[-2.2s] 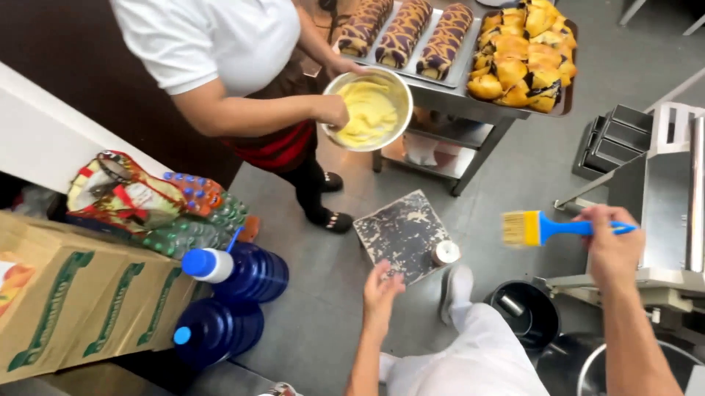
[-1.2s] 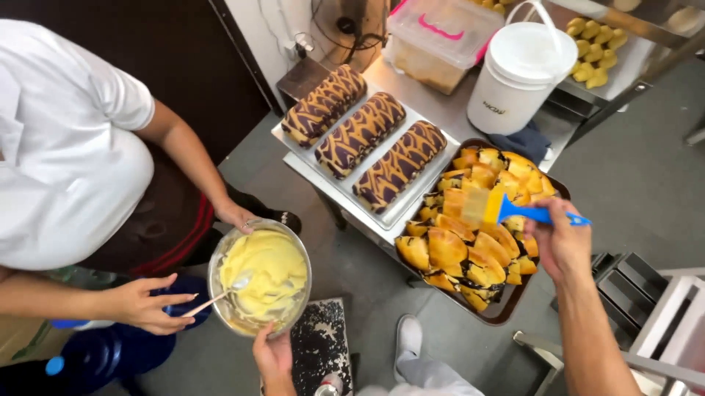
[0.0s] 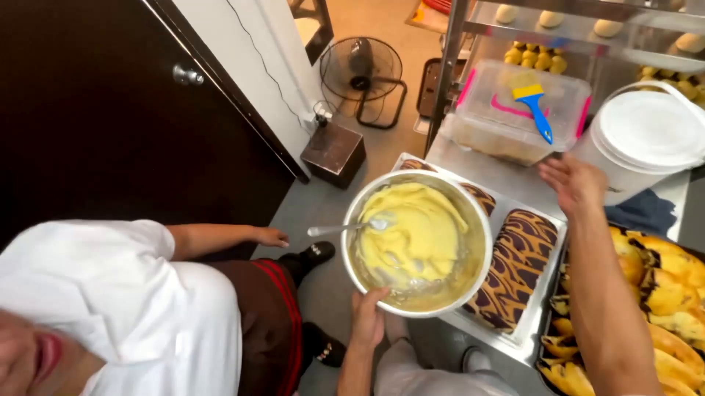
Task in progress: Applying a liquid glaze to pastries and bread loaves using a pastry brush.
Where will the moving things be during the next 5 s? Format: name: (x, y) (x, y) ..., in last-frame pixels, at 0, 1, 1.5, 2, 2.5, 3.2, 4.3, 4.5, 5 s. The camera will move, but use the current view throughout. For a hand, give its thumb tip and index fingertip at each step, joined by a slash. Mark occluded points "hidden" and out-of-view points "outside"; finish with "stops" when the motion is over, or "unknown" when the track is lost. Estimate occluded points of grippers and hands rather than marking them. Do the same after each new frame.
steel bowl of yellow cream: (416, 243) (527, 291) (538, 295) (578, 316) (561, 272) (509, 207) (415, 190) (418, 233) (414, 270)
metal spoon: (350, 227) (470, 228) (535, 229) (581, 241) (591, 241) (597, 232) (574, 247) (551, 247) (539, 273)
left hand: (388, 288)/(381, 263) (484, 315)/(460, 279) (465, 276)/(457, 237) (517, 276)/(513, 247) (484, 256)/(482, 228) (441, 216)/(438, 196) (365, 220)/(364, 212) (366, 258)/(353, 249) (357, 286)/(350, 267)
right hand: (562, 155)/(557, 158) (446, 270)/(452, 268) (585, 265)/(585, 235) (651, 245)/(616, 236) (653, 269)/(633, 253) (644, 264)/(630, 262) (584, 278)/(583, 259) (571, 274)/(567, 260) (556, 315)/(550, 291)

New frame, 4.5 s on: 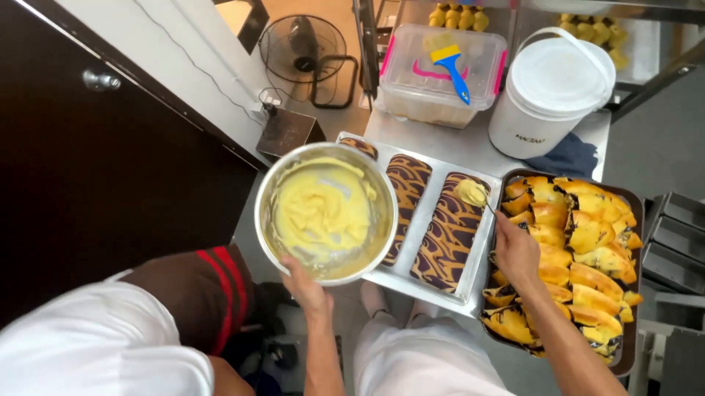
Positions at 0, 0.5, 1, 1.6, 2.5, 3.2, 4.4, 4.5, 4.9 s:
steel bowl of yellow cream: (326, 213) (323, 245) (315, 287) (337, 241) (328, 254) (307, 274) (292, 302) (291, 301) (308, 274)
metal spoon: (485, 202) (474, 232) (448, 282) (475, 199) (477, 210) (484, 225) (429, 289) (430, 287) (446, 265)
left hand: (279, 245)/(275, 237) (269, 274)/(271, 256) (259, 308)/(267, 283) (285, 271)/(286, 253) (272, 292)/(275, 263) (243, 307)/(255, 273) (225, 333)/(246, 295) (225, 330)/(245, 294) (245, 307)/(260, 278)
right hand: (497, 227)/(493, 213) (488, 266)/(481, 246) (459, 318)/(452, 297) (490, 219)/(484, 204) (491, 235)/(488, 216) (487, 250)/(493, 236) (448, 316)/(433, 305) (452, 315)/(438, 301) (463, 272)/(464, 270)

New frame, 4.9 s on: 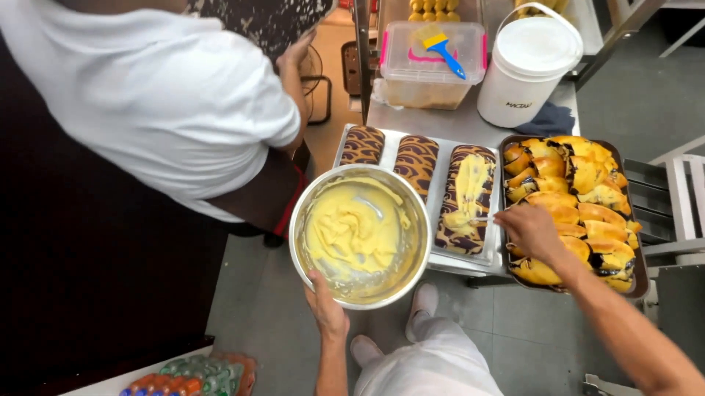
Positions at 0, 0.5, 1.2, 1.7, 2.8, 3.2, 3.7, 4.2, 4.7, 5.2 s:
steel bowl of yellow cream: (360, 236) (374, 200) (358, 209) (358, 203) (388, 187) (421, 180) (435, 162) (327, 221) (309, 243) (336, 240)
metal spoon: (476, 220) (486, 151) (492, 163) (475, 161) (506, 161) (461, 202) (486, 206) (496, 194) (478, 237) (498, 206)
left hand: (309, 274)/(309, 253) (332, 232)/(324, 219) (301, 240)/(303, 220) (301, 236)/(303, 212) (339, 192)/(338, 184) (372, 168)/(366, 158) (386, 170)/(382, 156) (277, 253)/(272, 243) (249, 272)/(253, 251) (277, 264)/(281, 245)
right hand: (494, 222)/(493, 221) (507, 144)/(509, 147) (503, 171)/(504, 178) (486, 171)/(488, 181) (516, 192)/(515, 189) (479, 214)/(462, 206) (516, 217)/(495, 221) (500, 228)/(505, 211) (468, 270)/(481, 251) (502, 241)/(505, 225)

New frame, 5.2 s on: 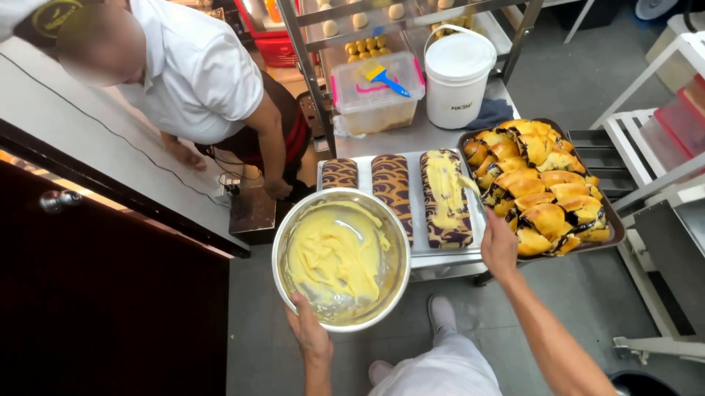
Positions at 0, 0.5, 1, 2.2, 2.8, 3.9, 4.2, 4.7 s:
steel bowl of yellow cream: (342, 260) (361, 229) (352, 267) (359, 276) (355, 266) (369, 251) (354, 263) (357, 265)
metal spoon: (476, 194) (465, 224) (467, 236) (444, 159) (462, 183) (461, 164) (481, 201) (469, 177)
left hand: (293, 296)/(290, 279) (324, 270)/(310, 257) (307, 312)/(298, 290) (319, 328)/(310, 306) (315, 310)/(306, 293) (324, 288)/(310, 272) (304, 303)/(297, 285) (312, 303)/(301, 293)
right hand: (490, 223)/(487, 208) (493, 244)/(484, 228) (489, 260)/(477, 243) (459, 162)/(452, 159) (489, 185)/(474, 182) (474, 181)/(470, 170) (495, 231)/(491, 214) (488, 200)/(476, 185)

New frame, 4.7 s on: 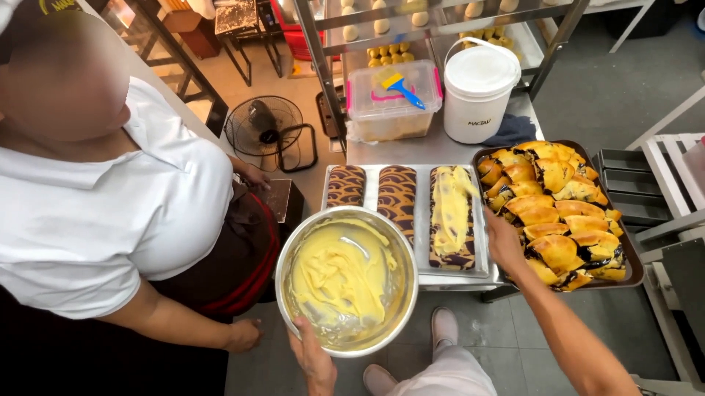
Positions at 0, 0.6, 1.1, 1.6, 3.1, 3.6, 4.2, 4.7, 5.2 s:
steel bowl of yellow cream: (346, 282) (355, 283) (334, 301) (332, 306) (339, 291) (344, 267) (348, 261) (333, 271) (338, 264)
metal spoon: (477, 197) (474, 255) (477, 255) (465, 263) (487, 252) (468, 178) (484, 207) (479, 234) (469, 187)
left hand: (294, 317)/(289, 302) (299, 318)/(296, 293) (274, 334)/(275, 308) (269, 339)/(270, 309) (279, 321)/(284, 293) (292, 302)/(291, 284) (294, 292)/(294, 274) (277, 304)/(279, 285) (284, 297)/(283, 279)
right hand: (494, 223)/(485, 206) (474, 288)/(481, 267) (463, 290)/(478, 270) (443, 290)/(461, 276) (485, 288)/(488, 271) (481, 199)/(476, 185) (494, 235)/(493, 219) (478, 265)/(485, 246) (479, 212)/(477, 191)

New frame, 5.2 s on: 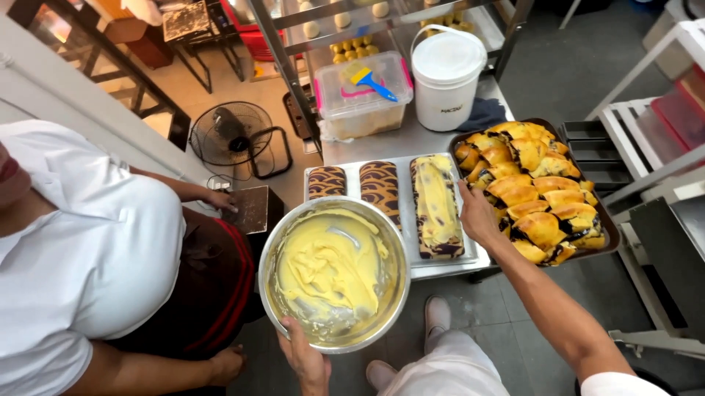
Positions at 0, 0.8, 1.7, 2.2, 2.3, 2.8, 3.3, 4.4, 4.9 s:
blue pastry brush with yellow bristles: (370, 82) (370, 82) (370, 82) (370, 82) (370, 82) (370, 82) (433, 76) (437, 122) (418, 143)
steel bowl of yellow cream: (334, 274) (348, 245) (311, 272) (331, 256) (337, 250) (344, 219) (341, 99) (352, 78) (352, 78)
metal spoon: (453, 176) (467, 183) (460, 211) (464, 221) (455, 212) (360, 67) stops
left hand: (281, 319)/(277, 298) (299, 288)/(292, 280) (249, 310)/(254, 286) (275, 284)/(285, 265) (283, 277)/(289, 259) (294, 248)/(299, 237) (304, 121)/(309, 121) (398, 295)/(403, 299) (394, 273)/(418, 285)
right hand: (466, 200)/(461, 180) (472, 216)/(471, 197) (468, 241)/(474, 220) (482, 259)/(483, 238) (484, 251)/(480, 230) (407, 113)/(407, 106) (453, 91)/(451, 88) (438, 123)/(445, 111) (415, 146)/(416, 144)

